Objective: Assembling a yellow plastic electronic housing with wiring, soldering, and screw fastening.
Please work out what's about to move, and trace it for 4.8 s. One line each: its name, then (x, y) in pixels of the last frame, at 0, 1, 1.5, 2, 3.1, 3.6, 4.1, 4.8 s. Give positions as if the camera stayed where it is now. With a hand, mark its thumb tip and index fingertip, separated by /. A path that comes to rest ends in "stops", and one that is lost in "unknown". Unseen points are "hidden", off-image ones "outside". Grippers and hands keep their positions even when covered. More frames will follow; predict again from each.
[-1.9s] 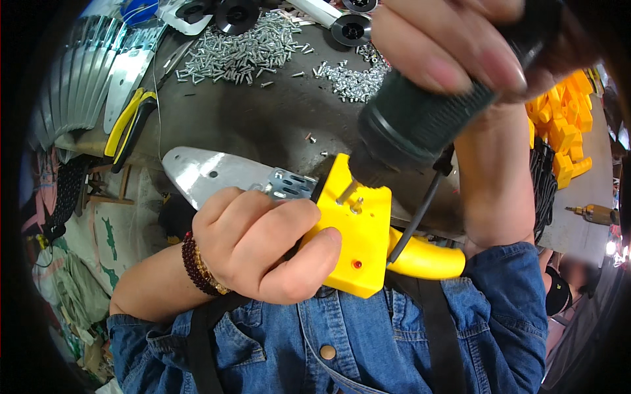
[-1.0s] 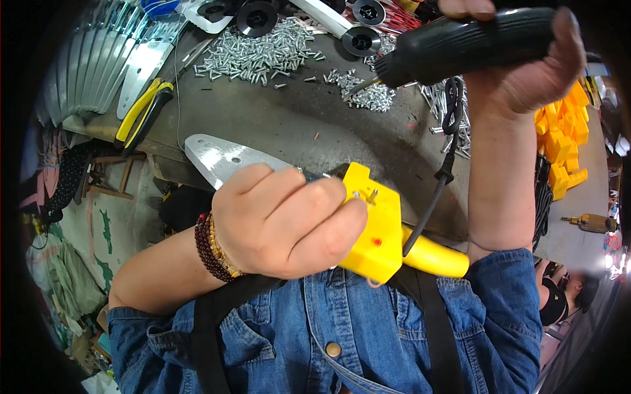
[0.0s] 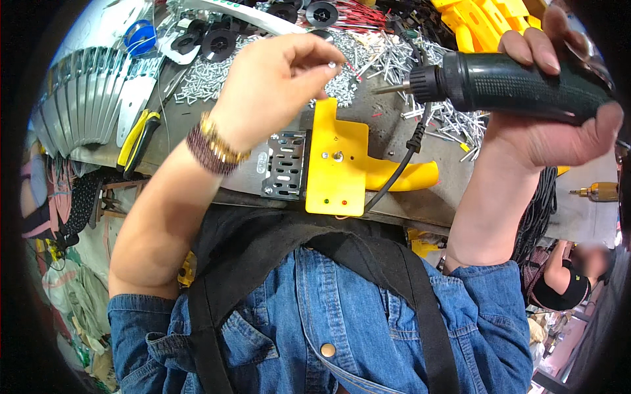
dark green electric screwdriver: (513, 86) (485, 141) (459, 155) (448, 134) hidden (567, 109) (532, 112) (514, 150)
yellow housing with metal plate and wiring: (333, 165) (333, 165) (338, 167) (337, 166) (338, 174) (340, 172) (298, 167) (301, 165)
black power cord: (420, 126) (420, 126) (420, 126) (420, 126) hidden (420, 88) (417, 80) (408, 77)
small silver screw: (332, 66) (348, 143) (319, 165) (327, 166) hidden hidden hidden hidden
left hand: (329, 74)/(335, 65) (328, 156)/(345, 88) (322, 203)/(333, 126) (315, 176)/(331, 127) (318, 189)/(330, 133) (294, 208)/(326, 130) (287, 144)/(294, 133) (296, 122)/(287, 114)

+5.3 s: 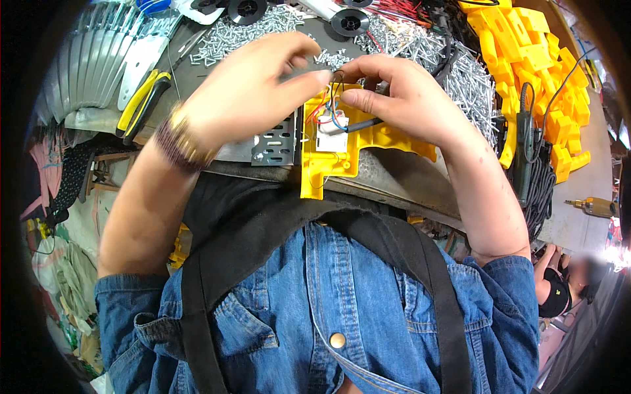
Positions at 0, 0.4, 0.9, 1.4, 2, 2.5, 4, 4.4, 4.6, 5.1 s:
yellow housing with metal plate and wiring: (328, 140) (324, 145) (319, 148) (317, 146) (331, 142) (344, 137) (342, 114) (341, 103) (340, 97) (320, 109)
black power cord: (449, 59) (449, 59) (449, 59) (449, 59) (449, 59) (486, 114) (481, 113) (476, 113) (475, 115) (478, 104)
left hand: (310, 83)/(314, 54) (307, 182)/(306, 74) (291, 181)/(313, 76) (298, 175)/(305, 64) (299, 181)/(340, 99) (339, 167)/(354, 137) (353, 181)/(371, 136) (355, 181)/(372, 126) (359, 179)/(379, 125) (345, 181)/(372, 134)
right hand: (337, 102)/(342, 87) (330, 163)/(324, 103) (341, 163)/(321, 101) (337, 157)/(317, 112) (436, 124)/(432, 102) (447, 168)/(444, 159) (392, 140)/(393, 133) (391, 130)/(391, 128) (391, 125)/(391, 124) (410, 163)/(413, 139)

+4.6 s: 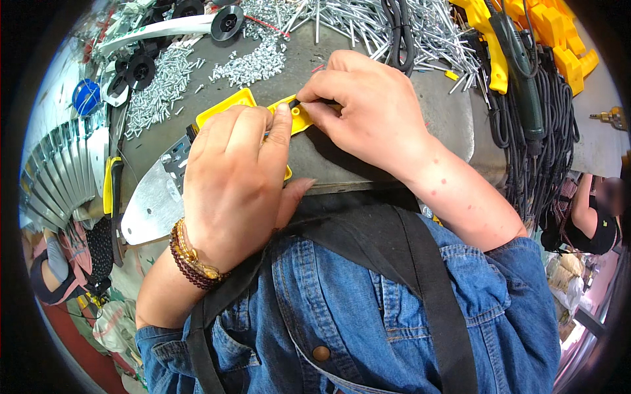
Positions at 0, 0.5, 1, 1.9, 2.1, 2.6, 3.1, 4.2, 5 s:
yellow housing with metal plate and wiring: (239, 106) (229, 126) (227, 136) (227, 128) (225, 127) (233, 135) (233, 140) (204, 175) (209, 182)
yellow plastic housing cover: hidden hidden hidden hidden hidden (548, 19) (463, 44) (250, 136) (254, 151)
black power cord: (400, 41) (392, 32) (399, 34) (392, 15) stops
left hand: (300, 179)/(290, 114) (288, 185)/(290, 125) (328, 175)/(349, 111) (324, 176)/(351, 111) (324, 178)/(348, 112) (331, 168)/(348, 113) (336, 158)/(350, 110) (225, 120)/(211, 136) (224, 151)/(214, 125)
right hand: (314, 103)/(314, 102) (357, 136)/(343, 109) (390, 111)/(380, 101) (501, 57)/(502, 43) (491, 47)/(503, 33) (534, 40)/(528, 24) (360, 61)/(372, 50) (302, 135)/(299, 85) (278, 92)/(315, 102)

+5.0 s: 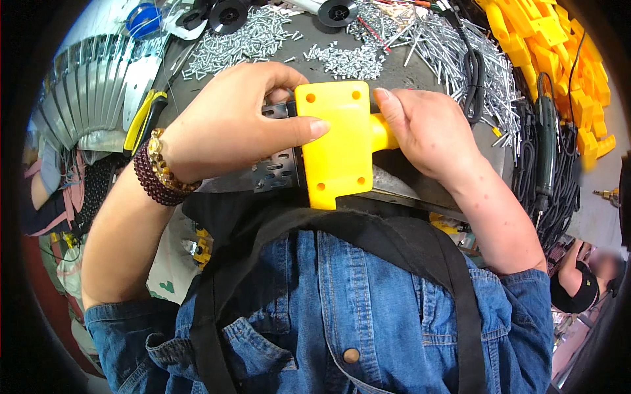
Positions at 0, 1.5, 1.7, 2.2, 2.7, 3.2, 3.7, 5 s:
yellow housing with metal plate and wiring: (294, 153) (273, 169) (273, 169) (273, 169) (273, 169) (273, 169) (273, 169) (267, 153)
yellow plastic housing cover: (343, 140) (334, 138) (334, 138) (334, 138) (334, 138) (334, 138) (334, 138) (326, 131)
long silver screws: hidden (521, 139) (500, 137) (478, 97) (434, 153) (364, 156) hidden hidden
long silver screw: hidden hidden hidden (474, 65) (366, 22) (389, 38) (407, 53) hidden
left hand: (308, 129)/(295, 99) (420, 158)/(427, 151) (358, 47)/(349, 39) (477, 73)/(468, 57) (369, 45)/(374, 11) (369, 70)/(406, 42) (384, 69)/(393, 44) (279, 193)/(261, 91)
right hand: (375, 96)/(392, 116) (515, 141)/(517, 141) (494, 142)/(497, 139) (471, 107)/(465, 100) (428, 165)/(432, 150) (400, 172)/(392, 161) (405, 141)/(395, 124) (311, 39)/(304, 28)

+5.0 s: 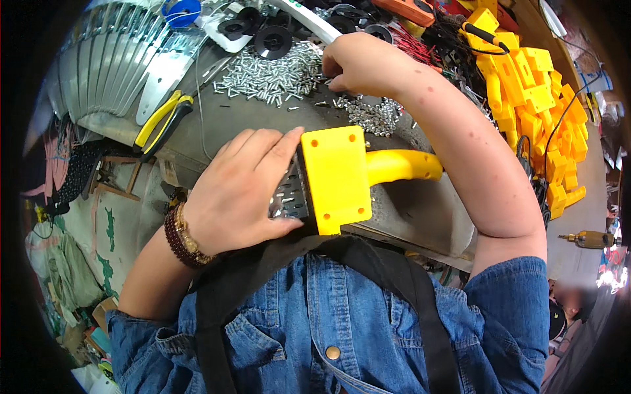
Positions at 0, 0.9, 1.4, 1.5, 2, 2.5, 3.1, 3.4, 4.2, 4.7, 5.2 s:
dark green electric screwdriver: (527, 172) (527, 172) (527, 172) (527, 172) (527, 172) (527, 172) (527, 172) (527, 172) (527, 172) (518, 191) (531, 234)
yellow housing with metal plate and wiring: (301, 187) (300, 192) (300, 192) (300, 192) (300, 192) (225, 201) (293, 162) (299, 198) (299, 198) (299, 198) (318, 216)
yellow plastic housing cover: (345, 175) (346, 178) (346, 178) (346, 178) (346, 178) (348, 175) (343, 174) (349, 180) (349, 180) (349, 180) (360, 202)
left hand: (292, 222)/(297, 128) (304, 141)/(307, 132) (304, 130)/(302, 111) (284, 102)/(285, 91) (305, 99)/(311, 85) (321, 216)/(319, 212) (310, 226)/(315, 216) (304, 139)/(315, 131) (309, 86)/(304, 79) (417, 144)/(414, 136) (395, 178)/(407, 141)
right hand: (337, 85)/(332, 72) (361, 130)/(360, 120) (386, 148)/(380, 135) (393, 178)/(385, 167) (378, 228)/(364, 217) (327, 94)/(326, 85) (442, 166)/(436, 153) (437, 182)/(432, 174) (437, 196)/(433, 184) (510, 202)/(528, 191) (553, 244)/(547, 192)

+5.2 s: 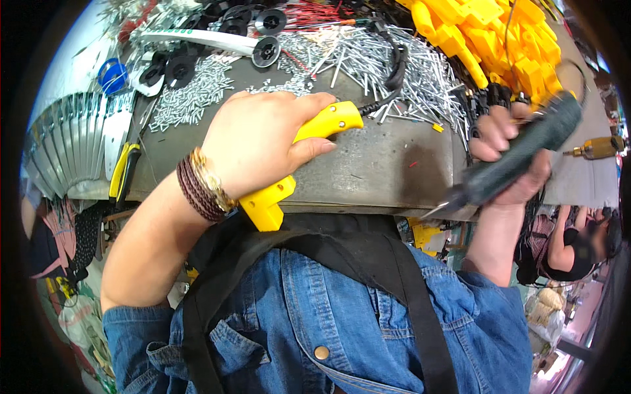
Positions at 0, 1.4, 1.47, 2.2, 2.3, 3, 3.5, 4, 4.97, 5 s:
dark green electric screwdriver: (515, 158) (490, 85) (476, 75) (458, 69) (462, 73) (394, 223) (401, 173) (448, 198) (175, 49) (126, 84)
yellow housing with metal plate and wiring: (246, 209) (207, 148) (206, 149) (204, 149) (202, 151) (155, 198) (194, 219) (187, 219) (169, 225) (169, 226)
yellow plastic housing cover: (281, 182) (292, 187) (290, 189) (290, 189) (289, 190) (311, 154) (302, 134) (306, 136) (312, 141) (312, 141)
left hand: (322, 146)/(323, 104) (339, 146)/(342, 115) (337, 146)/(341, 115) (342, 148)/(339, 121) (338, 147)/(338, 119) (308, 110)/(314, 73) (283, 137)/(269, 98) (283, 143)/(281, 104) (289, 155)/(285, 113) (289, 157)/(284, 115)
right hand: (552, 163)/(519, 99) (563, 114)/(498, 11) (535, 97)/(464, 12) (509, 97)/(423, 32) (508, 106)/(425, 27) (389, 280)/(366, 159) (457, 271)/(399, 110) (503, 314)/(352, 182) (226, 388)/(115, 71) (164, 264)/(131, 72)

